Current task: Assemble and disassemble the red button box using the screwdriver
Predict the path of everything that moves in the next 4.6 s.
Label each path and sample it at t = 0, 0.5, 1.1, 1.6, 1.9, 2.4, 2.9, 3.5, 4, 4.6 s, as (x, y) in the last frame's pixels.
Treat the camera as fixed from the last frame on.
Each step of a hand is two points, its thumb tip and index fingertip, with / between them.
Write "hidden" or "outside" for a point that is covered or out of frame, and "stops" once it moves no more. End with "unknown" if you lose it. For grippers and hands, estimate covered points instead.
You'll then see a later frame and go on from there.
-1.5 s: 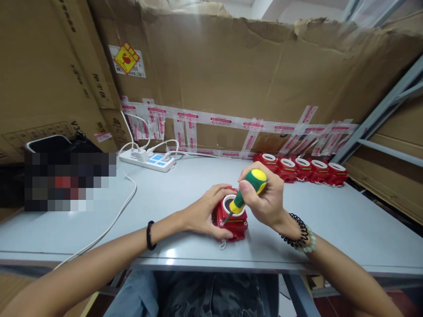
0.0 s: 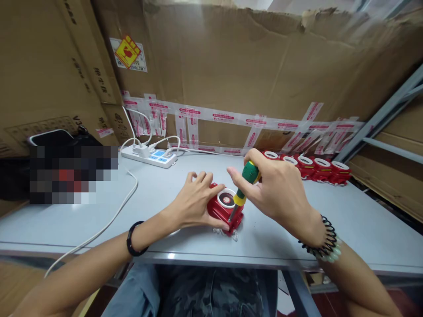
red button box: (225, 210) (225, 203) (225, 197) stops
green and yellow screwdriver: (244, 188) (243, 181) (244, 171) (246, 173) (242, 170) (245, 171) (246, 170) (248, 171) (246, 170) (243, 167)
small metal hammer with cord: (223, 232) (222, 228) (222, 224) stops
right hand: (234, 170)/(248, 172) (233, 166)/(235, 165) (237, 156)/(242, 159) (238, 163)/(243, 163) (234, 151)/(247, 159) (237, 155)/(246, 157) (237, 153)/(248, 157) (240, 161)/(240, 156) (242, 158)/(244, 159) (242, 163)/(241, 148)

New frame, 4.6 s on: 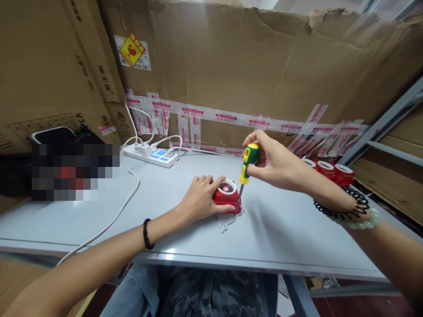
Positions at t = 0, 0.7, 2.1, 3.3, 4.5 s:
green and yellow screwdriver: (247, 169) (253, 171) (252, 171) (253, 171) (260, 162)
right hand: (246, 165)/(245, 150) (249, 154)/(253, 154) (243, 155)/(248, 152) (245, 156)/(248, 152) (263, 147)/(263, 135)

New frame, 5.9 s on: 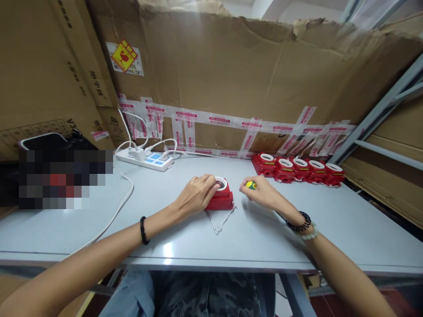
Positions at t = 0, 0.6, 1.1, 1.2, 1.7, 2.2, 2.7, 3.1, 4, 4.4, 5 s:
red button box: (219, 195) (213, 187) (213, 188) (213, 188) (213, 188) (211, 189) (209, 190) (207, 189) stops
green and yellow screwdriver: (251, 186) (272, 182) (270, 181) (270, 181) (270, 182) (272, 184) (266, 181) (264, 182) (266, 180) (269, 183) (259, 207)
left hand: (217, 185)/(216, 189) (199, 172)/(205, 176) (200, 172)/(204, 177) (200, 172)/(205, 176) (200, 172)/(204, 177) (199, 170)/(202, 178) (200, 170)/(202, 178) (199, 169)/(200, 179) (197, 168)/(199, 177) (196, 168)/(200, 176) (199, 172)/(201, 180)
right hand: (245, 189)/(243, 194) (292, 157)/(286, 170) (288, 161)/(283, 171) (289, 160)/(284, 171) (288, 161)/(284, 171) (292, 167)/(286, 176) (278, 164)/(276, 175) (276, 170)/(274, 176) (272, 168)/(274, 172) (275, 181)/(279, 168) (229, 190)/(236, 199)

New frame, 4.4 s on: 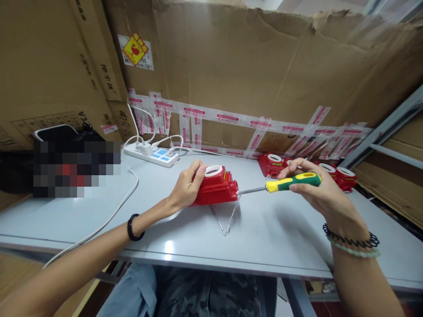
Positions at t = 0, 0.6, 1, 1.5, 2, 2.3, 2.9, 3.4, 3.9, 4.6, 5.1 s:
red button box: (215, 187) (216, 185) (217, 187) (216, 186) (217, 186) (217, 186) (216, 191) (210, 191) (201, 176) (229, 203) (224, 200)
green and yellow screwdriver: (281, 185) (269, 210) (269, 214) (269, 213) (268, 212) (268, 213) (267, 218) (260, 202) (229, 214) (249, 244) (280, 195)
small metal hammer with cord: (221, 225) (221, 225) (221, 226) (220, 225) (221, 225) (220, 225) (222, 227) (221, 225) (214, 210) (221, 245) (226, 244)
left hand: (205, 166)/(208, 174) (208, 170)/(209, 178) (210, 173)/(213, 178) (209, 174)/(212, 179) (211, 176)/(212, 182) (212, 177)/(211, 183) (213, 171)/(212, 179) (208, 165)/(201, 176) (197, 155)/(190, 165) (231, 191)/(231, 195) (239, 232)/(230, 229)
right hand: (288, 184)/(293, 170) (238, 190)/(244, 200) (239, 198)/(245, 204) (239, 195)/(244, 204) (241, 198)/(241, 201) (241, 195)/(241, 202) (245, 205)/(244, 205) (248, 208)/(247, 208) (216, 220)/(221, 211) (238, 252)/(235, 253) (258, 195)/(260, 199)

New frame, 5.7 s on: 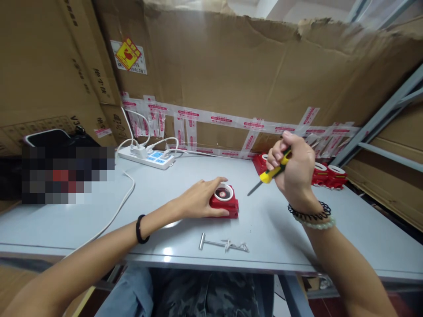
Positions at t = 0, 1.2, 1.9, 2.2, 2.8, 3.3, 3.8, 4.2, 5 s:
green and yellow screwdriver: (272, 171) (242, 170) (236, 171) (239, 170) (240, 169) (240, 168) (237, 168) (239, 168) (240, 167)
left hand: (230, 214)/(230, 182) (223, 219)/(226, 187) (225, 220)/(226, 195) stops
right hand: (287, 127)/(287, 150) (242, 142)/(244, 152) (229, 160)/(239, 163) (232, 157)/(243, 161) (237, 159)/(237, 153) (239, 160)/(238, 152) (232, 159)/(236, 153) (234, 158)/(237, 148) (237, 158)/(237, 147)

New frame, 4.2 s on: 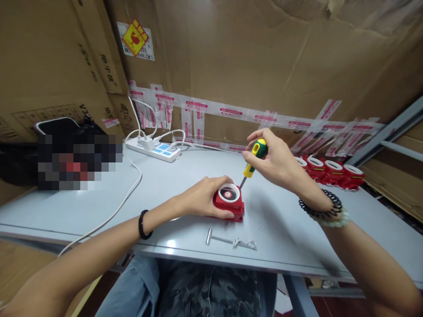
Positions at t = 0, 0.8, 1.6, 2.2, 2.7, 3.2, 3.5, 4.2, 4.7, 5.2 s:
red button box: (227, 203) (228, 202) (227, 202) (227, 203) (226, 203) (227, 202) (227, 203) (226, 194) (222, 202) (224, 188)
green and yellow screwdriver: (252, 164) (253, 164) (250, 162) (253, 161) (256, 161) (272, 201) (273, 201) (283, 239) (284, 212) (254, 221)
small silver screw: hidden hidden hidden hidden hidden (239, 187) (239, 188) (239, 219) (237, 219) hidden
left hand: (236, 218)/(237, 191) (235, 219)/(236, 191) (233, 218)/(235, 190) (234, 218)/(236, 190) (235, 218)/(236, 191) (233, 218)/(236, 191) (234, 218)/(235, 192) (237, 202)/(233, 177) (215, 209)/(231, 188) (227, 207)/(229, 183)
right hand: (247, 154)/(250, 143) (249, 153)/(250, 141) (249, 149)/(250, 144) (251, 148)/(253, 141) (255, 142)/(257, 130) (241, 192)/(240, 186) (240, 190)/(238, 190) (246, 222)/(243, 226) (251, 182)/(249, 186) (245, 233)/(243, 222)

